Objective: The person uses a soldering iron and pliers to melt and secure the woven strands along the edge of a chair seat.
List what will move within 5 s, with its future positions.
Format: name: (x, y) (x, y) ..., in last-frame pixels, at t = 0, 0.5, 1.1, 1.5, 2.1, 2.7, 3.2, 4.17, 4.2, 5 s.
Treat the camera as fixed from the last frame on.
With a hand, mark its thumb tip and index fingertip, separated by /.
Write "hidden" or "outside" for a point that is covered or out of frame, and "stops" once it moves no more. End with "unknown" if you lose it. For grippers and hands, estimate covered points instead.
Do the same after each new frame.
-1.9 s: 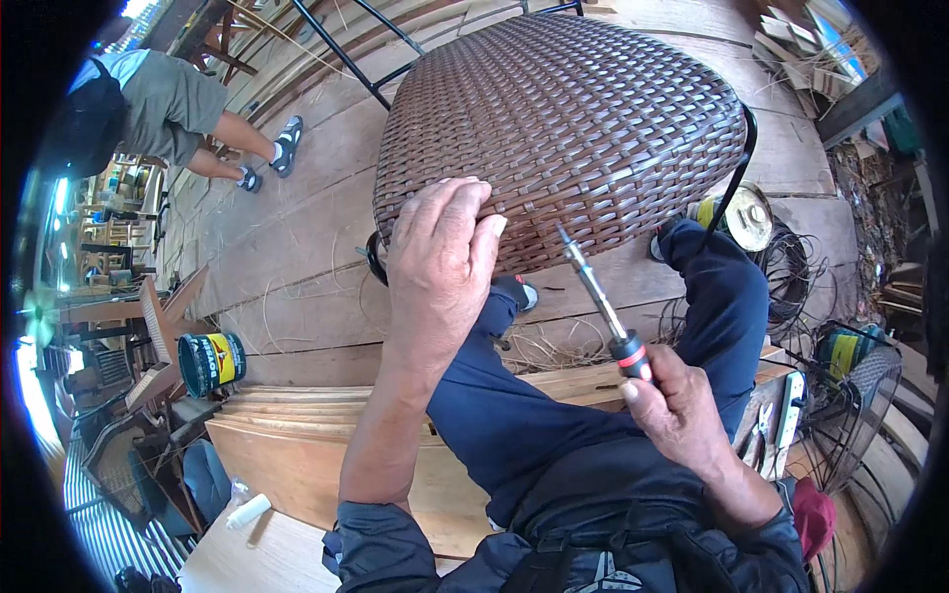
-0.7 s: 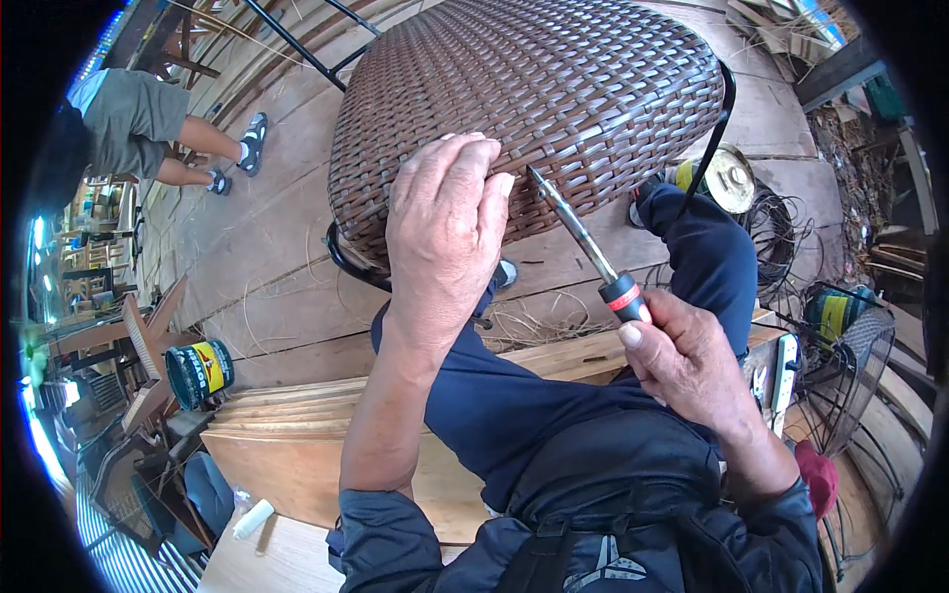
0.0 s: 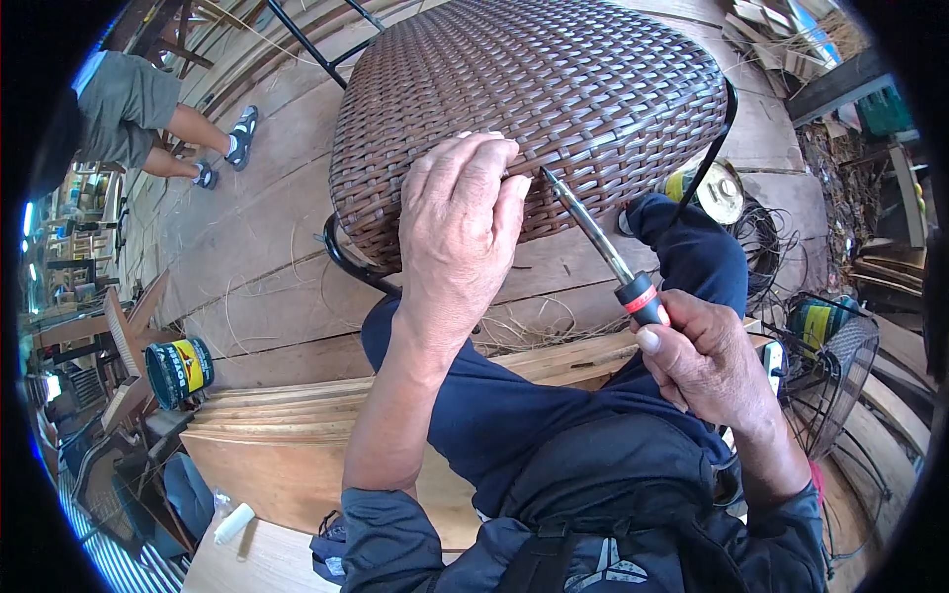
soldering iron with black and red handle: (635, 291) (653, 301) (677, 307) (666, 342) (702, 303) (722, 267) (720, 251) (728, 257) (725, 256) (714, 174)
brown woven chair with black metal frame: (515, 101) (519, 96) (538, 93) (546, 111) (541, 111) (539, 113) (536, 116) (528, 114) stops
left hand: (517, 183)/(510, 148) (514, 190)/(500, 137) (531, 173)/(483, 129) (546, 221)/(511, 173) (544, 220)/(543, 199) (552, 215)/(557, 201) (554, 219)/(559, 209) unknown
right hand: (640, 334)/(645, 345) (663, 343)/(657, 355) (688, 337)/(674, 343) (677, 373)/(665, 359) (713, 335)/(715, 301) (747, 309)/(755, 263) (747, 291)/(752, 246) (759, 307)/(764, 260) (759, 307)/(763, 261) (762, 185)/(736, 139)

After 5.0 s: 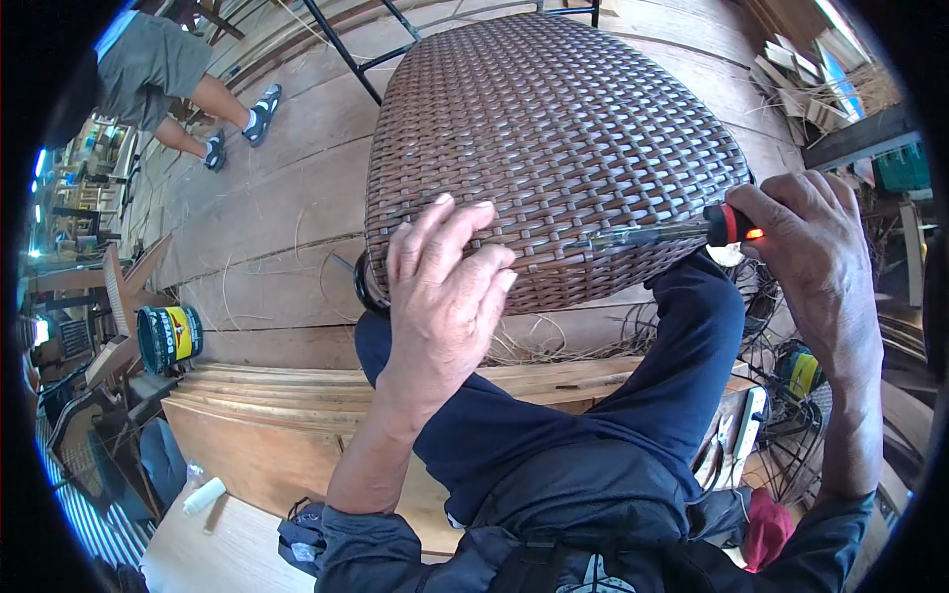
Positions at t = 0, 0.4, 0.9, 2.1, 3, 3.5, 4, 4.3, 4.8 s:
soldering iron with black and red handle: (716, 225) (677, 209) (665, 200) (658, 166) (727, 166) (702, 159) (697, 157) stops
brown woven chair with black metal frame: (541, 148) (527, 147) (524, 144) (514, 136) (553, 133) (545, 130) (543, 132) stops
left hand: (510, 280)/(504, 255) (522, 282)/(516, 262) (521, 283)/(516, 265) (520, 292)/(451, 232) (595, 279)/(576, 248) (590, 279)/(581, 238) (590, 280)/(583, 238) (596, 277)/(586, 238) (595, 281)/(563, 224)
right hand: (762, 240)/(743, 194) (722, 218)/(697, 174) (710, 206)/(680, 165) (708, 160)/(677, 114) (760, 156)/(740, 135) (738, 143)/(715, 125) (735, 138)/(710, 118) stops

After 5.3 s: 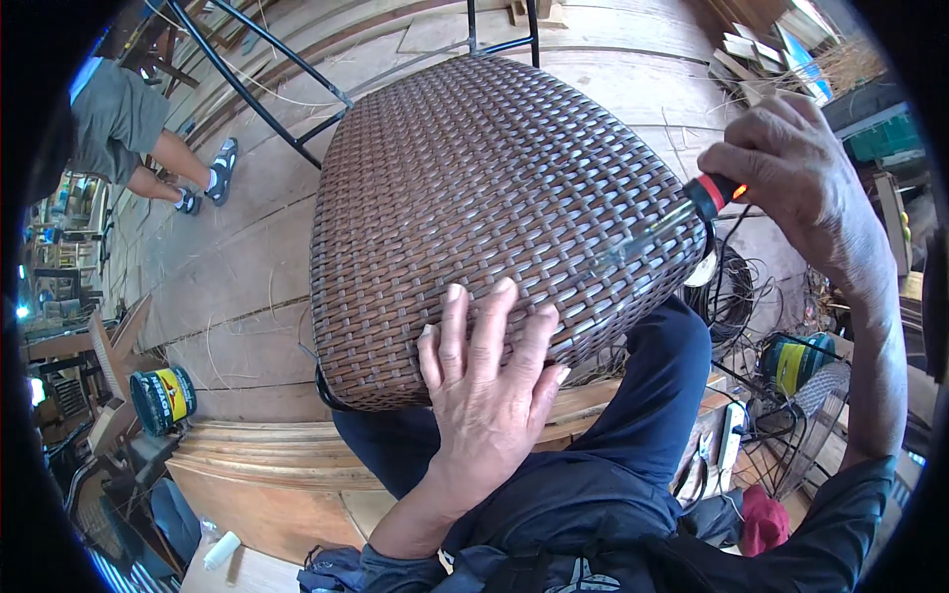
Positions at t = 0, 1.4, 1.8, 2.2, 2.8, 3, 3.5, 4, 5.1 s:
soldering iron with black and red handle: (700, 199) (697, 225) (693, 223) (690, 220) (681, 211) (588, 249) (541, 263) (553, 276) (633, 260)
brown woven chair with black metal frame: (489, 219) (498, 220) (496, 219) (499, 220) (464, 219) (460, 226) (445, 234) (446, 235) (452, 239)
left hand: (552, 376)/(543, 318) (549, 372)/(535, 339) (550, 374)/(534, 338) (553, 372)/(519, 321) (566, 388)/(545, 337) (469, 395)/(423, 358) (457, 386)/(420, 363) (460, 386)/(426, 363) (463, 385)/(423, 352)
right hand: (741, 190)/(718, 160) (734, 204)/(715, 184) (727, 204)/(707, 185) (721, 206)/(702, 186) (734, 205)/(715, 169) (653, 229)/(624, 198) (596, 234)/(558, 218) (613, 250)/(573, 231) (709, 266)/(677, 224)

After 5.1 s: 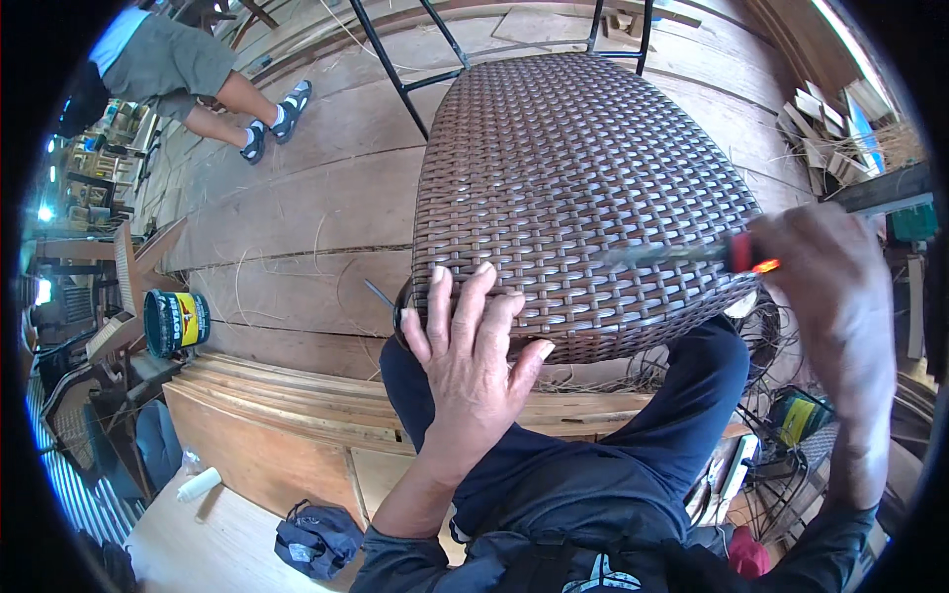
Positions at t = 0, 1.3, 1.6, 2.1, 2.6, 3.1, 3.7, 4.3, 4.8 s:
soldering iron with black and red handle: (733, 254) (753, 339) (757, 344) (782, 310) (740, 279) (731, 263) (758, 251) (753, 269) (762, 269)
brown woven chair with black metal frame: (571, 205) (610, 205) (608, 205) (605, 202) (587, 194) (579, 195) (581, 197) (588, 199) (593, 197)
left hand: (545, 347)/(519, 304) (598, 332)/(592, 305) (609, 328)/(600, 304) (599, 354)/(590, 329) (606, 367)/(598, 340) (606, 369)/(597, 341) (602, 379)/(592, 348) (614, 371)/(606, 352) (627, 368)/(622, 347)
right hand: (788, 270)/(771, 230) (745, 369)/(757, 350) (754, 373)/(770, 346) (804, 324)/(807, 288) (762, 291)/(761, 249) (755, 272)/(751, 232) (773, 248)/(770, 217) (773, 276)/(771, 235) (780, 268)/(778, 236)

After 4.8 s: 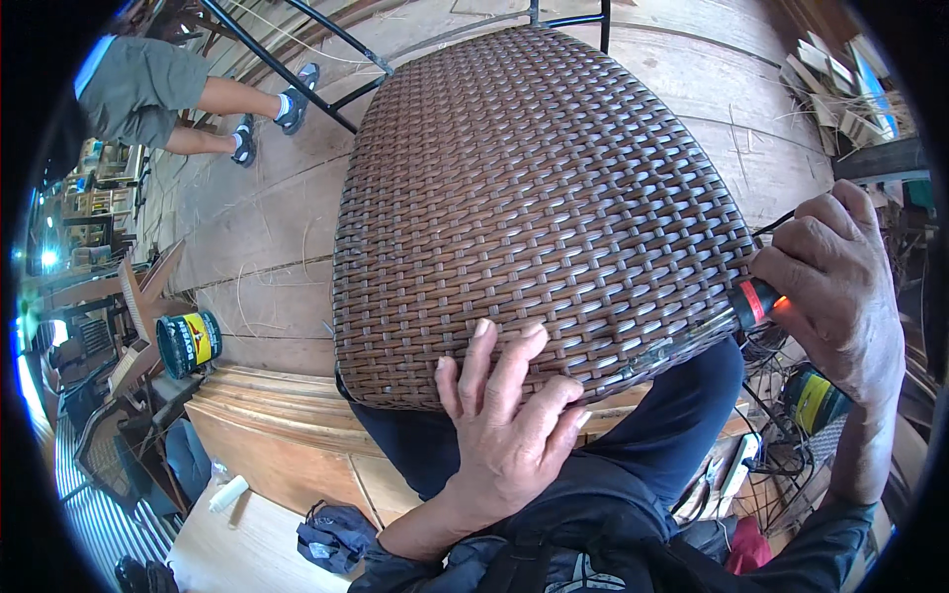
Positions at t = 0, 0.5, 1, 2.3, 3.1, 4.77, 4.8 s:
soldering iron with black and red handle: (743, 307) (725, 303) (721, 298) (725, 297) (723, 298) (646, 323) (637, 325)
brown woven chair with black metal frame: (528, 216) (531, 214) (527, 214) (528, 215) (522, 218) (491, 224) (491, 224)
left hand: (572, 412)/(561, 395) (569, 406)/(579, 388) (563, 405)/(577, 386) (575, 418)/(594, 391) (576, 416)/(595, 387) (486, 404)/(467, 379) (487, 403)/(468, 380)
right hand: (770, 304)/(768, 264) (750, 310)/(752, 267) (746, 302)/(743, 260) (749, 299)/(747, 255) (751, 307)/(748, 253) (705, 326)/(683, 283) (696, 329)/(671, 285)

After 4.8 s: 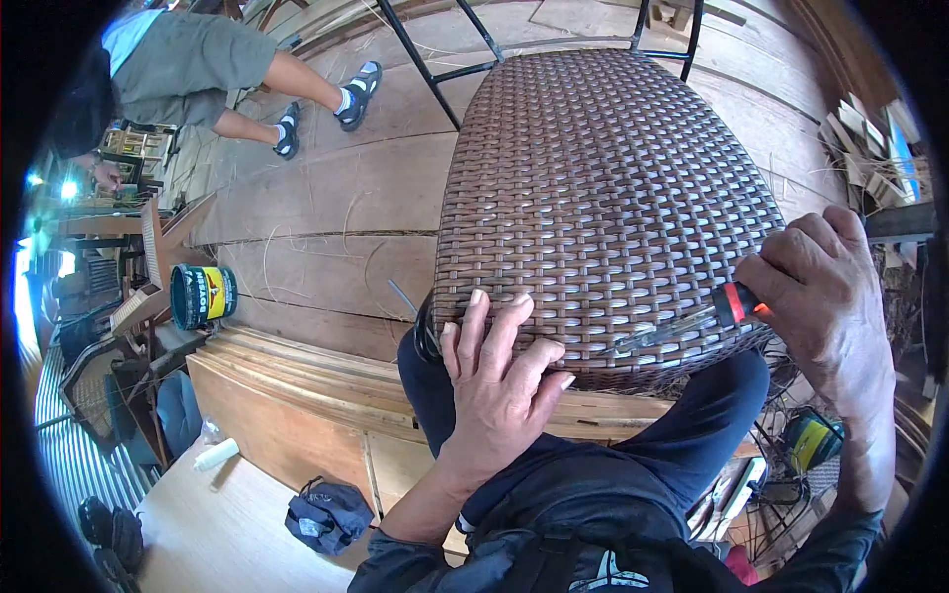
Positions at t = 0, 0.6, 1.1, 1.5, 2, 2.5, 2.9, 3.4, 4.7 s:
soldering iron with black and red handle: (724, 305) (685, 296) (682, 296) (683, 298) (688, 296) (785, 251) hidden (818, 478) (796, 457)
brown woven chair with black metal frame: (596, 211) (590, 214) (588, 211) (587, 212) (586, 213) (591, 215) (634, 220) (624, 220) (628, 212)
right hand: (764, 315)/(756, 272) (731, 296)/(713, 261) (729, 296)/(709, 259) (728, 306)/(711, 263) (729, 298)/(708, 262) (810, 278)/(808, 228) (912, 385)/(919, 374) (811, 494)/(823, 484) (784, 469)/(796, 461)

